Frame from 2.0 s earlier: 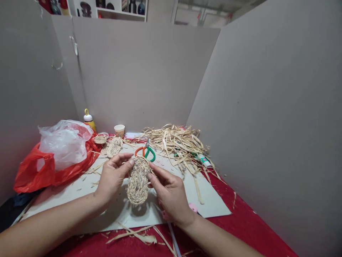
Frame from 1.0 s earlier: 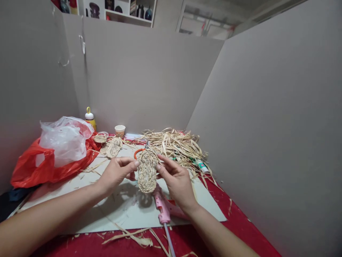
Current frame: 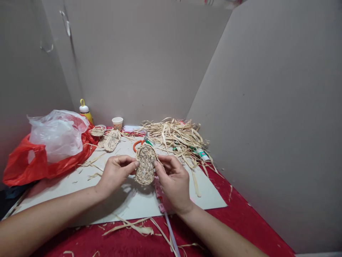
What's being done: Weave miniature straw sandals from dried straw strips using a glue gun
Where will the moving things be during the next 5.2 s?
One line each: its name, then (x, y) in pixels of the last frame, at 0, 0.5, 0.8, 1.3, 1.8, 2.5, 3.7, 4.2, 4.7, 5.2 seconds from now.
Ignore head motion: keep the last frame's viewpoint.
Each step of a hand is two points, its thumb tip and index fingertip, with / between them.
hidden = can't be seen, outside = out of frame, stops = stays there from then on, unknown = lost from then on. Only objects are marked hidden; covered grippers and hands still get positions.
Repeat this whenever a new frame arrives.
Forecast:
woven straw sandal sole: (145, 165) (149, 164) (149, 167) (149, 168) (150, 169) (150, 167) (147, 172) (140, 161) (137, 156) (131, 153)
left hand: (140, 164)/(139, 167) (141, 163)/(139, 166) (143, 165)/(139, 166) (144, 166)/(143, 165) (145, 168)/(150, 161) (145, 170)/(151, 160) (145, 180)/(148, 158) (139, 169)/(138, 147) (138, 159)/(135, 141) (133, 150)/(122, 137)
right hand: (155, 162)/(156, 159) (160, 159)/(163, 158) (159, 161)/(162, 161) (158, 161)/(162, 161) (162, 162)/(158, 155) (163, 162)/(165, 162) (158, 166)/(158, 165) (155, 168)/(153, 165) (156, 167)/(149, 165) (134, 166)/(136, 150)

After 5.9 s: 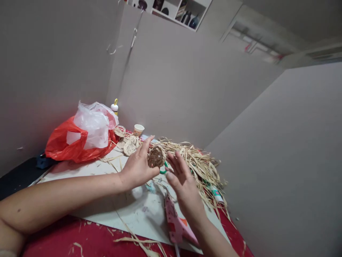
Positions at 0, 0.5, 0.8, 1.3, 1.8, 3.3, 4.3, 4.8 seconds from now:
woven straw sandal sole: (156, 157) (163, 164) (165, 164) (171, 166) (177, 166) (181, 162) (177, 201) (180, 196)
left hand: (156, 168)/(154, 137) (159, 174)/(165, 147) (161, 176)/(165, 146) (162, 181)/(172, 151) (164, 182)/(174, 151) (173, 174)/(178, 172) (174, 195)/(173, 205) (173, 192)/(182, 203)
right hand: (166, 170)/(176, 150) (176, 157)/(167, 148) (177, 154)/(169, 148) (188, 154)/(180, 146) (197, 155)/(186, 145) (187, 201)/(176, 205) (187, 185)/(187, 190) (188, 174)/(181, 169)

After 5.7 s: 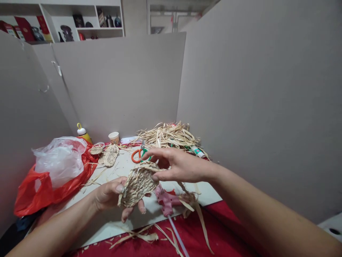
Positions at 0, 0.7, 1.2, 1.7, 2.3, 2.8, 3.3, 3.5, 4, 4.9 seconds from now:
woven straw sandal sole: (139, 183) (142, 190) (138, 182) (137, 171) (139, 179) (124, 176) (128, 174) (126, 166) (141, 159) (130, 161)
left hand: (123, 189)/(146, 194) (122, 198)/(141, 207) (119, 193)/(141, 199) (120, 178)/(138, 181) (136, 176)/(135, 176) (127, 171)/(125, 167) (128, 164)/(127, 155) (125, 159)/(122, 150) (109, 148)/(108, 155) (125, 161)/(124, 166)
right hand: (153, 178)/(142, 163) (156, 165)/(154, 165) (160, 156)/(161, 156) (152, 170)/(149, 147) (148, 158)/(150, 162) (149, 122)/(152, 128) (157, 132)/(157, 129) (132, 166)/(134, 164) (148, 156)/(148, 150) (136, 167)/(139, 170)

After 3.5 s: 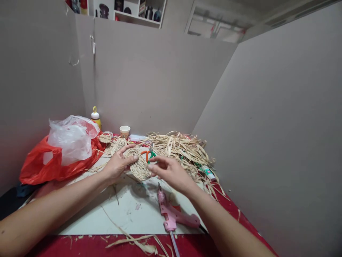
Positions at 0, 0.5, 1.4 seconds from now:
woven straw sandal sole: (138, 164) (157, 161) (147, 160)
left hand: (141, 156)/(137, 146) (126, 140)/(122, 146) (142, 160)/(137, 163)
right hand: (147, 167)/(148, 164) (168, 162)/(166, 155) (153, 170)/(154, 173)

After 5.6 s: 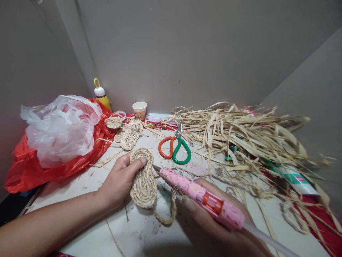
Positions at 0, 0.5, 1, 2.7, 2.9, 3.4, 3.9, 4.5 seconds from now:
woven straw sandal sole: (143, 179) (142, 178) (141, 176) (127, 172) (130, 184) (135, 187) (137, 189) (139, 193)
pink glue gun: hidden (203, 199) (202, 201) (136, 255) stops
left hand: (150, 159)/(149, 162) (148, 159)/(148, 161) (146, 157)/(145, 159) (130, 148)/(136, 142) (135, 156)/(141, 150) (138, 160)/(141, 162) (145, 164)/(143, 167) (147, 170)/(142, 175)

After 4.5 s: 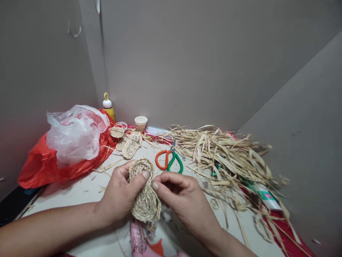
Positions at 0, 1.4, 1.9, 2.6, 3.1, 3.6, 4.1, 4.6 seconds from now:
woven straw sandal sole: (144, 191) (143, 189) (145, 191) (146, 197) (139, 181) (146, 199) (144, 196) (146, 200)
left hand: (152, 174)/(146, 178) (151, 174)/(150, 176) (157, 180)/(155, 182) (158, 185)/(152, 186) (146, 168)/(146, 169) (153, 170)/(149, 186) (157, 174)/(152, 173) (161, 184)/(154, 178)
right hand: (150, 185)/(154, 193) (153, 181)/(157, 184) (155, 183)/(159, 187) (153, 188)/(158, 193) (173, 160)/(172, 171) (159, 179)/(162, 181) (165, 174)/(164, 174) (163, 181)/(166, 186)

